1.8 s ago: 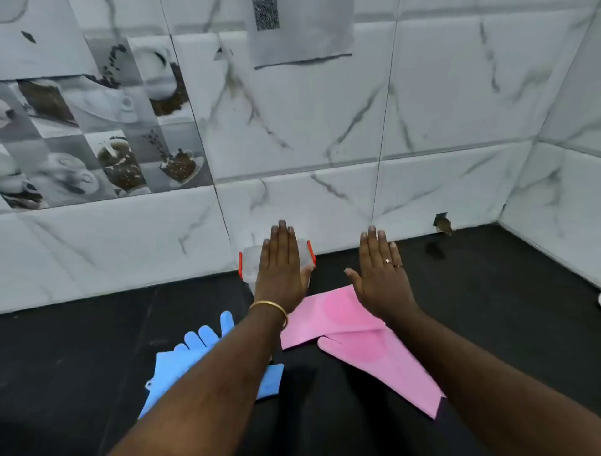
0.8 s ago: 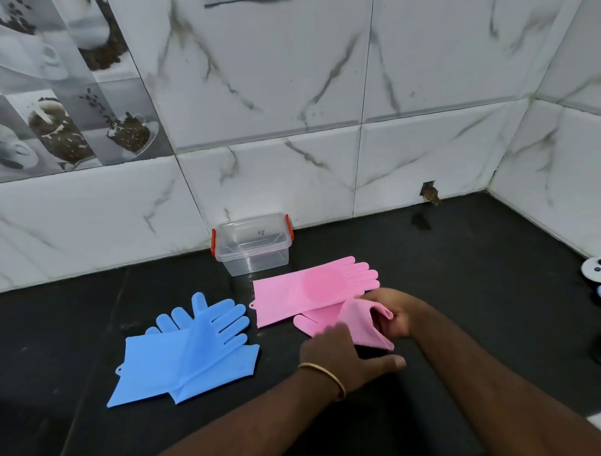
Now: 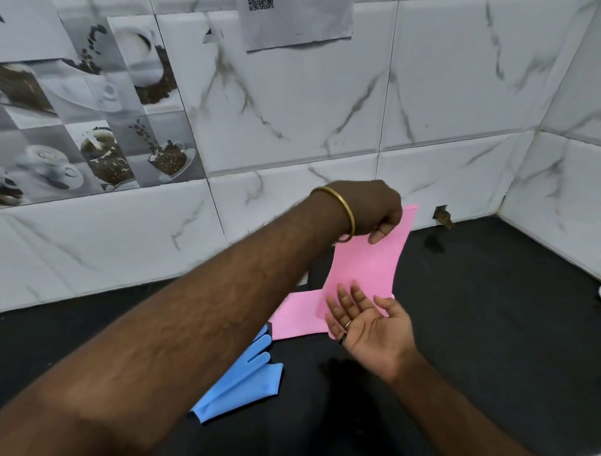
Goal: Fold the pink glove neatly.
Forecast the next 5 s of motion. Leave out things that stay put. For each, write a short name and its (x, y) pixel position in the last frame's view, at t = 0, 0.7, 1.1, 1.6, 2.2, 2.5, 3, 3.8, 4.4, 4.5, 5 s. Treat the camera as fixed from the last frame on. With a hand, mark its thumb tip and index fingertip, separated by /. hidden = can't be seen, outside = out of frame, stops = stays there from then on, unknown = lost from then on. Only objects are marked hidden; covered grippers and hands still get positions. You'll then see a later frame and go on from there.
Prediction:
pink rubber glove: (362, 268) (387, 333) (373, 365) (377, 368) (375, 380) stops
pink rubber glove: (302, 313) (302, 313) (302, 313) (302, 313) (347, 304) (353, 301) (366, 224) (379, 311) (379, 365) (376, 369) (375, 373)
left hand: (358, 219)/(372, 239) (305, 319)/(323, 318) (306, 377)/(320, 381) (311, 364)/(319, 361) (290, 312)/(274, 310) (302, 282)/(300, 273) (367, 192)/(369, 157) (299, 312)/(317, 309) (307, 384)/(320, 378) (304, 388)/(317, 383) (303, 392)/(317, 383)
right hand: (371, 296)/(346, 284) (417, 333)/(422, 341) (475, 325)/(408, 323) (447, 315)/(446, 310) (385, 346)/(381, 344) (362, 346)/(355, 352) (320, 254)/(311, 252) (400, 296)/(388, 287) (453, 332)/(428, 316) (447, 336)/(424, 321) (446, 344)/(434, 341)

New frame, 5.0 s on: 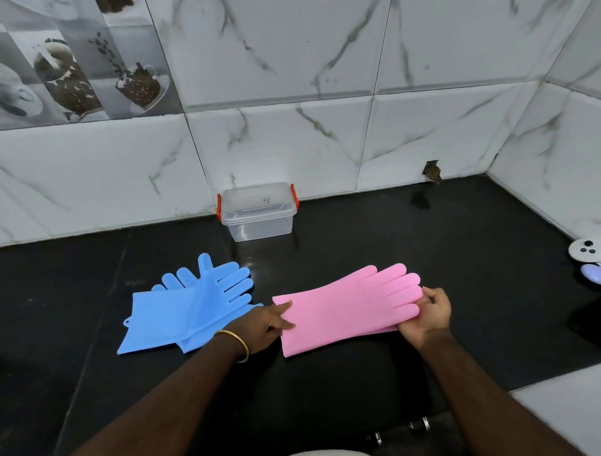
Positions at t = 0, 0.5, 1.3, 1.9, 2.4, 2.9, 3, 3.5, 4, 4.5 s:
pink rubber glove: (376, 332) hidden hidden hidden hidden (375, 277) (339, 262) (358, 280) (355, 277) (391, 212)
pink rubber glove: (347, 307) (346, 310) (339, 283) (335, 280) (348, 275) (376, 288) (384, 281) (359, 295) (358, 294) (383, 221)
left hand: (281, 328)/(295, 321) (281, 297)/(284, 290) (286, 265)/(278, 261) (298, 293)/(292, 271) (306, 287)/(295, 254) (369, 274)/(363, 257) (375, 277)/(367, 260) (356, 275)/(347, 251) (349, 272)/(334, 266) (393, 219)/(392, 220)
right hand: (419, 289)/(409, 285) (410, 283)/(417, 272) (388, 263)/(394, 255) (341, 244)/(357, 222) (305, 254)/(315, 239) (378, 220)/(364, 225) (381, 226)/(372, 229) (365, 266)/(357, 263) (369, 270)/(362, 264) (386, 192)/(377, 217)

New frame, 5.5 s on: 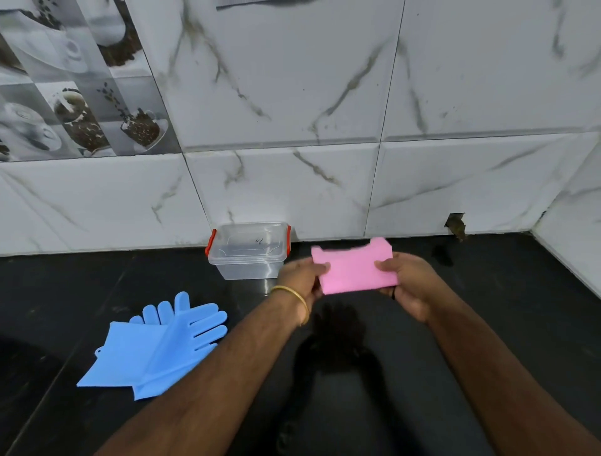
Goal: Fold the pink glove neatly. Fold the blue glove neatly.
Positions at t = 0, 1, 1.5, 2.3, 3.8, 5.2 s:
pink rubber glove: (354, 268) (347, 321) stops
blue rubber glove: (155, 348) (155, 348) (155, 348) (155, 344) (192, 368) (199, 348)
blue rubber glove: (164, 380) (164, 380) (164, 380) (164, 380) (164, 380) (149, 365)
left hand: (330, 271)/(328, 263) (319, 327)/(304, 310) (190, 302)/(189, 313) (114, 320)/(96, 327) (179, 348)/(175, 337) (147, 346)/(134, 345)
right hand: (375, 264)/(372, 256) (366, 325)/(382, 314) (221, 349)/(235, 331) (195, 329)/(203, 330) (233, 357)/(236, 358) (220, 368)/(230, 335)

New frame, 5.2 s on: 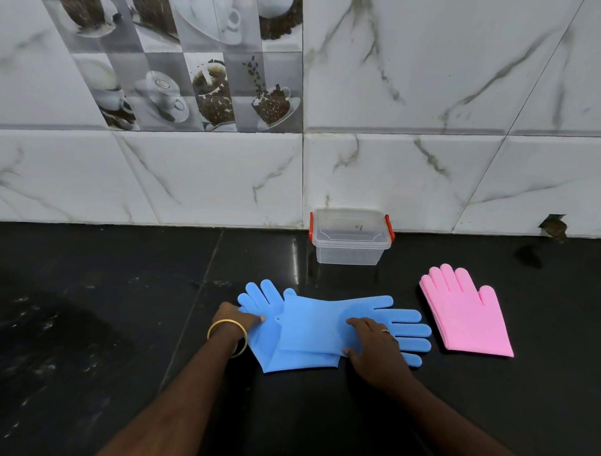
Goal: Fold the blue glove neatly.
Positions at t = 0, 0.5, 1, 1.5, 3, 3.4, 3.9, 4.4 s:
blue rubber glove: (340, 326) (343, 324) (336, 343) (336, 343) (336, 343) (336, 343) (336, 343) hidden
blue rubber glove: (272, 338) (260, 298) (281, 220) (324, 229) (352, 311) (350, 324) stops
left hand: (265, 320)/(248, 319) (253, 265)/(243, 261) (280, 194)/(267, 189) (311, 267)/(324, 249) (292, 319)/(298, 299) (291, 332)/(291, 306) (290, 337)/(289, 308) (301, 322)/(284, 311)
right hand: (343, 347)/(347, 316) (345, 349)/(345, 323) (302, 265)/(303, 251) (314, 223)/(301, 234) (406, 295)/(390, 293) (403, 314)/(395, 308) (404, 320)/(401, 313) (363, 339)/(375, 307)

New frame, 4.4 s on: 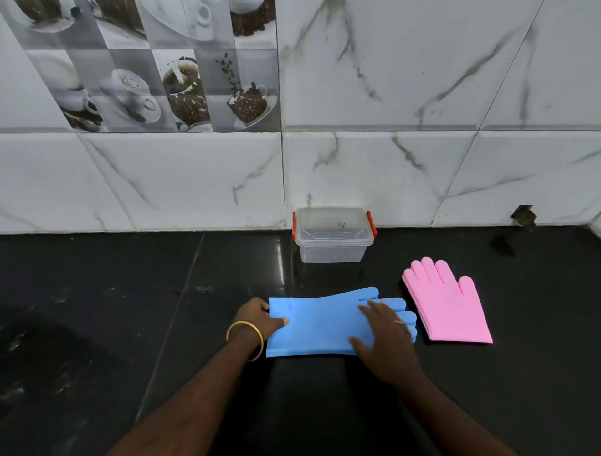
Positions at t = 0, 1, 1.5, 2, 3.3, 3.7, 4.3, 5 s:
blue rubber glove: hidden hidden hidden (374, 312) (377, 324) (368, 284) (274, 322) (252, 311)
blue rubber glove: (333, 324) (351, 323) (384, 321) (395, 336) (376, 337) (366, 292) hidden hidden
left hand: (288, 324)/(270, 313) (291, 330)/(284, 294) (344, 310)/(339, 284) (391, 330)/(378, 291) (372, 316)/(353, 298) (352, 309)/(359, 298) (254, 338)/(265, 347) (233, 334)/(226, 316)
right hand: (350, 337)/(360, 303) (317, 292)/(332, 275) (354, 280)/(340, 278) (390, 308)/(384, 296) (373, 299)/(372, 312) (364, 272)/(352, 279) (287, 319)/(282, 310) (267, 330)/(281, 306)

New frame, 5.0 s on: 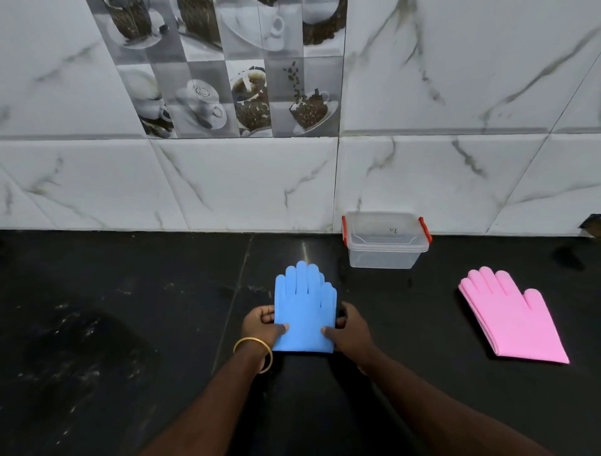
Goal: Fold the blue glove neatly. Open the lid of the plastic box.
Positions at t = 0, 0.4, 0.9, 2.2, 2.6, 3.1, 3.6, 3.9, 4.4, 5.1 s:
clear plastic box with red latches: (385, 239) (385, 239) (385, 239) (392, 258) (404, 293) (411, 306) stops
left hand: (289, 333)/(280, 316) (293, 330)/(282, 315) (360, 294)/(332, 269) (391, 254)/(359, 233) (402, 291)/(366, 265) (410, 307)/(373, 275) (387, 297)/(369, 274) (369, 294)/(358, 272) (361, 282)/(353, 299) (357, 293)/(369, 321)
right hand: (323, 332)/(334, 309) (337, 331)/(353, 309) (421, 294)/(427, 276) (411, 247)/(427, 230) (425, 282)/(442, 259) (434, 297)/(450, 273) (393, 293)/(392, 266) (389, 302)/(389, 272) stops

